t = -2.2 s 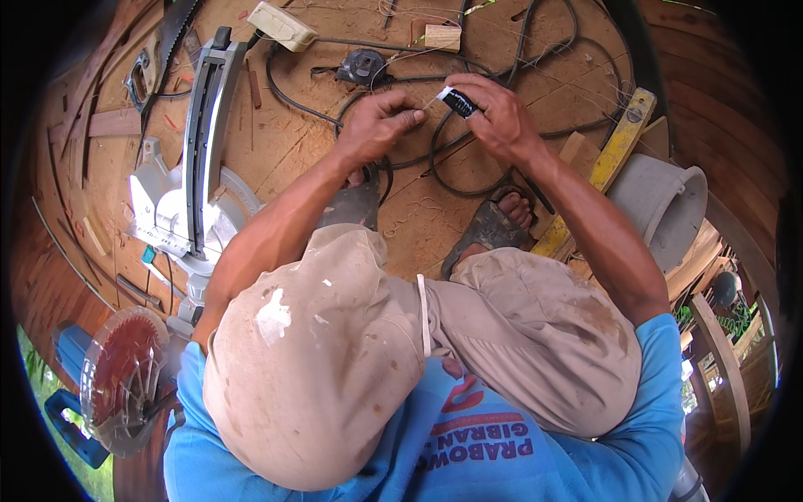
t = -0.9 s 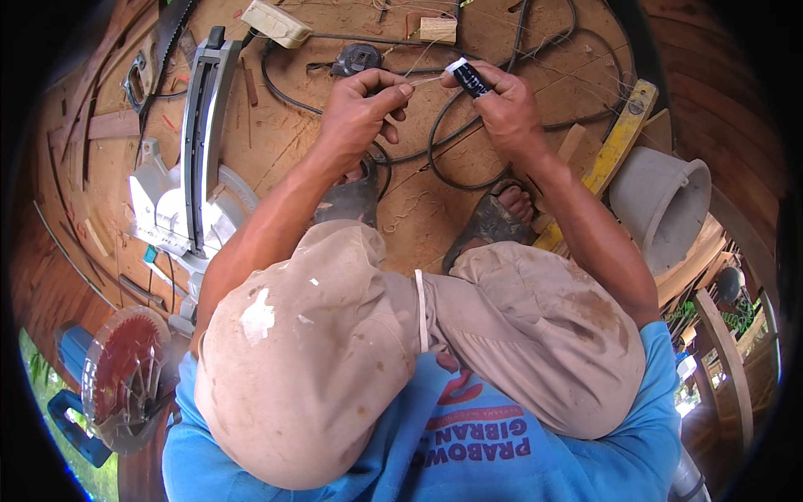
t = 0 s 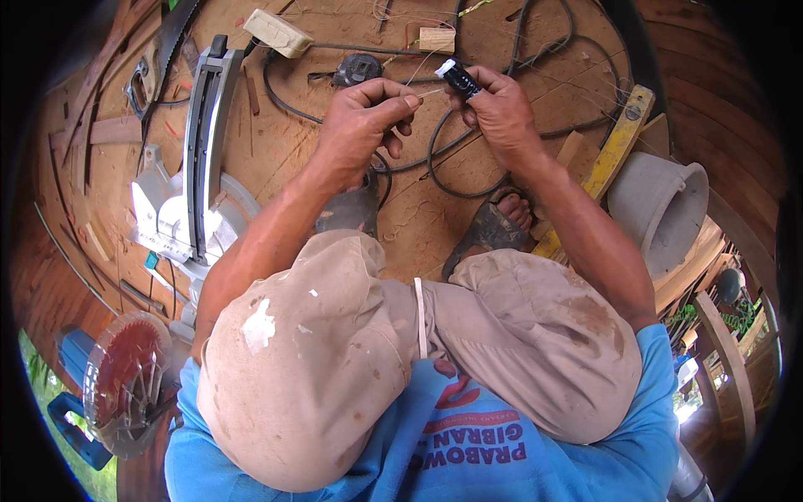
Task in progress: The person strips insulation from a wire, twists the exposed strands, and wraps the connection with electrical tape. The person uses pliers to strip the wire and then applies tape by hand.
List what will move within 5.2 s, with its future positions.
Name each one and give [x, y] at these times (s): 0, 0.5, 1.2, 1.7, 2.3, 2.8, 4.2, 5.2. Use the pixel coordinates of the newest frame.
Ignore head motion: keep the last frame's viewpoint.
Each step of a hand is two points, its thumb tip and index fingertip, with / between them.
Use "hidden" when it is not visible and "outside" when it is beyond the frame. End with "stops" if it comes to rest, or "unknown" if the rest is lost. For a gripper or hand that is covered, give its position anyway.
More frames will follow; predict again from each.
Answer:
thin pale string: [430, 92] [426, 95] [413, 72] [415, 68] [436, 95] [438, 82] [426, 77] [419, 62]
small dark stone-like weight: hidden [391, 132] [394, 110] [395, 104] [405, 133] [395, 106] hidden [393, 103]
left hand: [414, 99]/[416, 105] [410, 101]/[412, 104] [396, 75]/[411, 65] [400, 70]/[409, 66] [427, 103]/[434, 98] [440, 105]/[423, 73] [412, 91]/[410, 88] [400, 63]/[411, 58]
right hand: [458, 89]/[444, 84] [460, 85]/[453, 79] [432, 88]/[424, 90] [432, 92]/[426, 92] [453, 84]/[445, 85] [464, 64]/[455, 74] [460, 67]/[446, 57] [432, 85]/[418, 81]

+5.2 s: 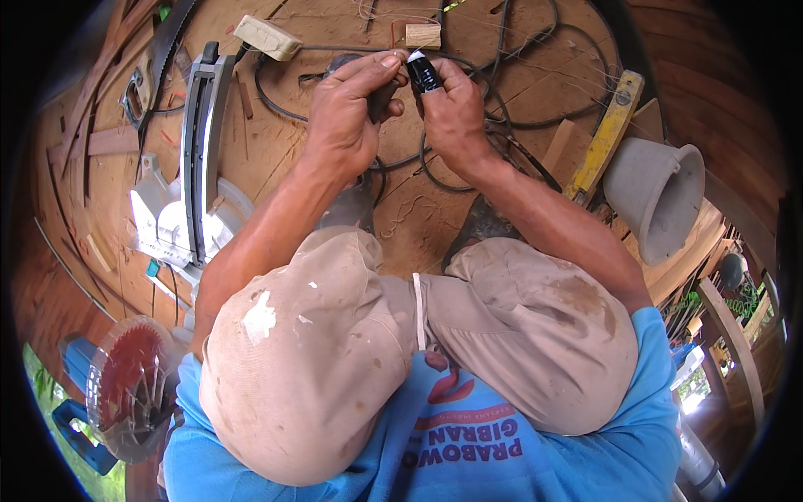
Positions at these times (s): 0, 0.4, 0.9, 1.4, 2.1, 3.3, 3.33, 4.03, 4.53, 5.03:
thin pale string: [405, 58] [406, 70] [416, 78] [413, 75] [410, 64] [409, 83] [409, 82] [403, 69] [405, 73] [403, 76]
left hand: [386, 59]/[397, 55] [405, 77]/[408, 66] [403, 92]/[403, 88] [397, 90]/[399, 85] [389, 67]/[404, 53] [413, 95]/[409, 86] [412, 97]/[407, 90] [392, 75]/[398, 75] [396, 79]/[400, 80] [395, 84]/[398, 86]
right hand: [420, 80]/[405, 77] [419, 78]/[411, 79] [447, 70]/[440, 69] [443, 65]/[431, 52] [425, 65]/[413, 70] [426, 86]/[422, 87] [427, 86]/[423, 87] [442, 114]/[411, 88] [449, 121]/[416, 91] [439, 111]/[411, 95]

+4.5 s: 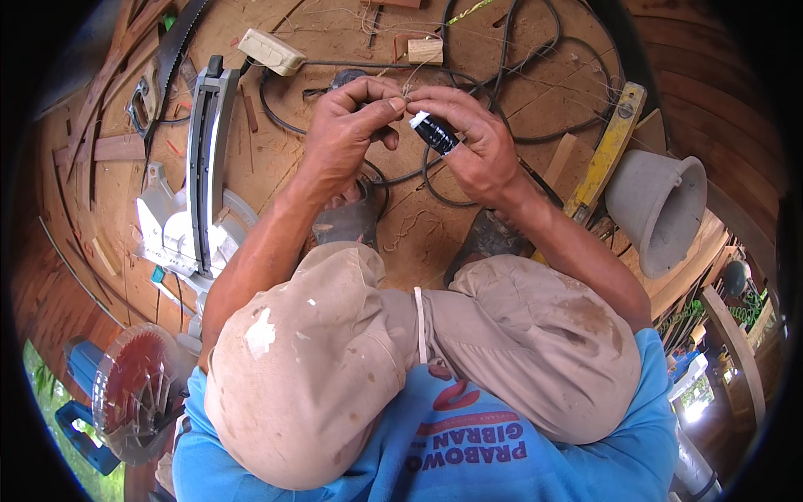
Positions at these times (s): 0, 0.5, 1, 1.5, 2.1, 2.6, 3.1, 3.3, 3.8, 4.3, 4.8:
thin pale string: [406, 92] [405, 95] [403, 97] [409, 103] [414, 111] [418, 103] [420, 102] [417, 106] [415, 98] [416, 113] [421, 117]
left hand: [398, 98]/[403, 98] [397, 102]/[400, 104] [397, 103]/[400, 106] [396, 108]/[405, 109] [406, 115]/[411, 119] [399, 120]/[404, 114] [403, 113]/[404, 114] [398, 122]/[400, 123] [400, 102]/[413, 98] [409, 121]/[412, 107] [410, 125]/[408, 115]
right hand: [450, 140]/[417, 110] [440, 130]/[413, 114] [438, 137]/[412, 116] [451, 125]/[424, 109] [463, 126]/[425, 110] [479, 117]/[446, 95] [473, 115]/[444, 91] [472, 115]/[443, 92] [447, 136]/[419, 115] [443, 125]/[419, 126] [453, 123]/[424, 119]

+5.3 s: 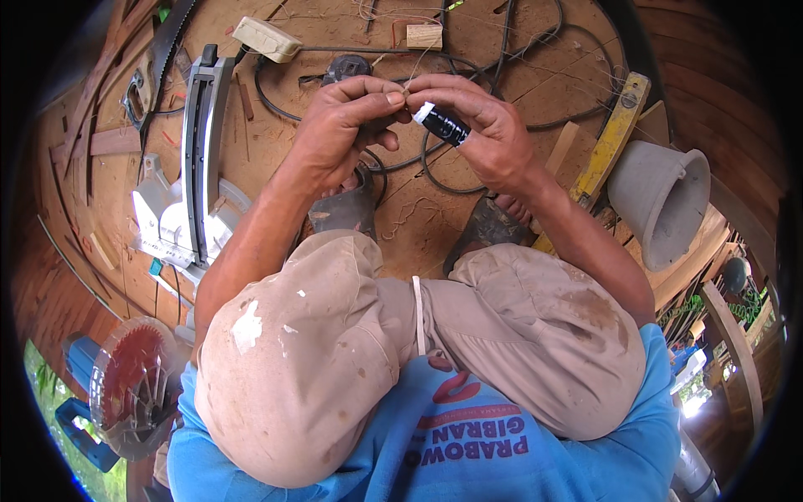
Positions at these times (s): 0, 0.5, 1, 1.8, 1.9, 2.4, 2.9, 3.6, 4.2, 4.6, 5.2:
thin pale string: [408, 89] [406, 90] [406, 92] [407, 81] [408, 80] [411, 93] [410, 96] [309, 23] [277, 40] [291, 55] [288, 31]
small dark stone-like weight: [376, 127] [376, 128] [375, 130] hidden hidden hidden hidden [243, 72] [223, 88] [239, 90] [243, 95]
left hand: [394, 93]/[400, 94] [398, 96]/[401, 97] [394, 99]/[400, 105] [396, 88]/[400, 90] [399, 88]/[402, 91] [403, 98]/[404, 106] [397, 101]/[397, 104] [288, 39]/[302, 29] [259, 60]/[275, 55] [281, 72]/[294, 64] [289, 67]/[274, 45]
right hand: [451, 127]/[415, 102] [453, 131]/[415, 99] [448, 130]/[416, 109] [443, 126]/[423, 96] [442, 126]/[418, 97] [445, 131]/[420, 109] [456, 120]/[440, 99] [347, 50]/[331, 19] [310, 67]/[281, 39] [340, 83]/[293, 47] [330, 63]/[315, 42]

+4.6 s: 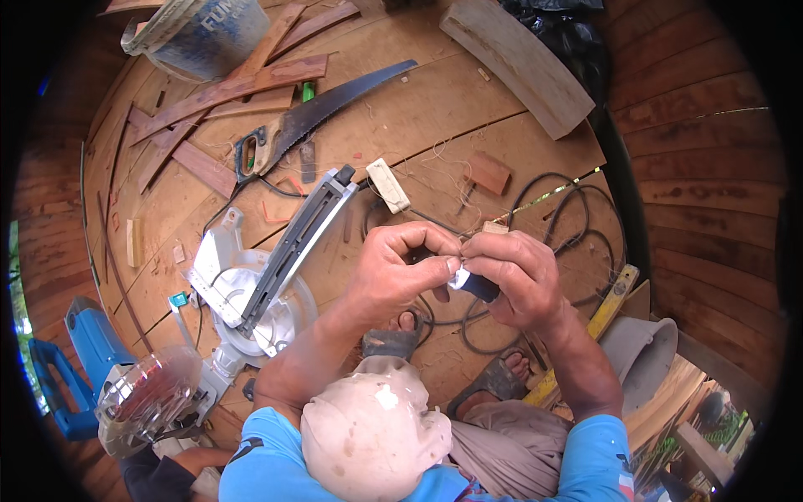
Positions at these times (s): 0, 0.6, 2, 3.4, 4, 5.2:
thin pale string: [460, 255] [466, 240] [532, 279] [494, 441] [589, 258] [655, 277]
small dark stone-like weight: [419, 256] [426, 266] [524, 457] hidden hidden hidden
left hand: [454, 264]/[458, 260] [460, 263]/[461, 249] outside/[549, 488] [468, 419]/[484, 394] [445, 267]/[446, 261] [507, 261]/[509, 251]
right hand: [474, 280]/[474, 259] [478, 270]/[478, 256] [554, 246]/[533, 239] [512, 319]/[498, 327] [737, 256]/[707, 263] unknown

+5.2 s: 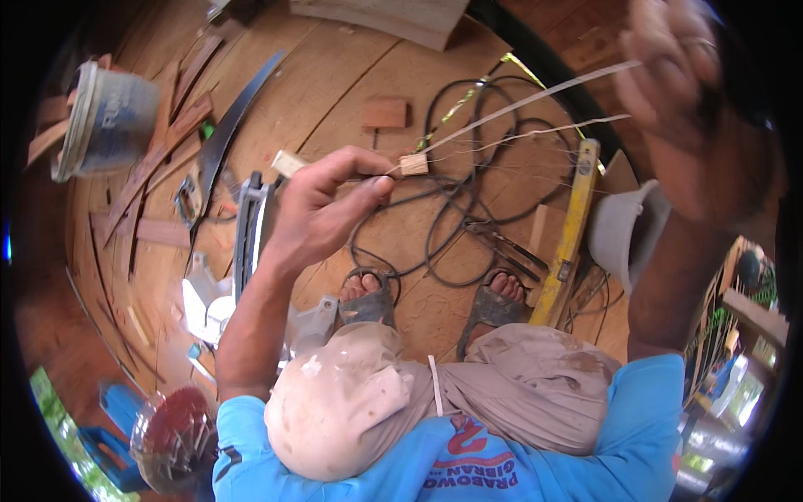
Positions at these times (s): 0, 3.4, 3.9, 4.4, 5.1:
thin pale string: [508, 110] hidden hidden [645, 133] [553, 188]
left hand: [379, 186]/[383, 175] [479, 95]/[493, 59] [543, 201]/[551, 172] [532, 195]/[529, 197] [551, 201]/[552, 191]

